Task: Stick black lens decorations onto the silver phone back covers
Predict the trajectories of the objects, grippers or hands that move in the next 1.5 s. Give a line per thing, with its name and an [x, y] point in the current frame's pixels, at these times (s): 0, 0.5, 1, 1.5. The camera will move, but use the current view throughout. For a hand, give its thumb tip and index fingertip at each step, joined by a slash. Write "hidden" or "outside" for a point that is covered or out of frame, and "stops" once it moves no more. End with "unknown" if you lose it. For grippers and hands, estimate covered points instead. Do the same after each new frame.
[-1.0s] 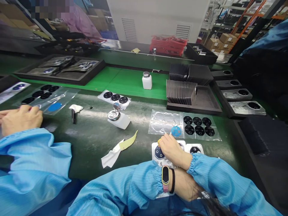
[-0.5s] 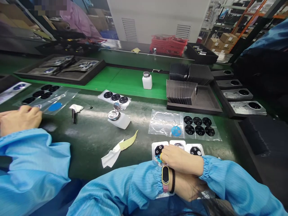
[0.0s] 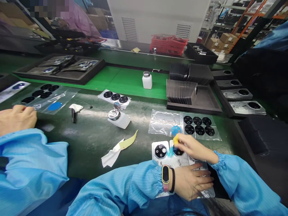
round blue protective film: [171, 151] [174, 131] hidden hidden
left hand: [201, 193]/[208, 182] [202, 193]/[211, 183] [200, 191]/[200, 186] [203, 192]/[211, 183]
right hand: [172, 142]/[176, 148] [177, 126]/[175, 128] [159, 144]/[158, 144] [174, 134]/[171, 135]

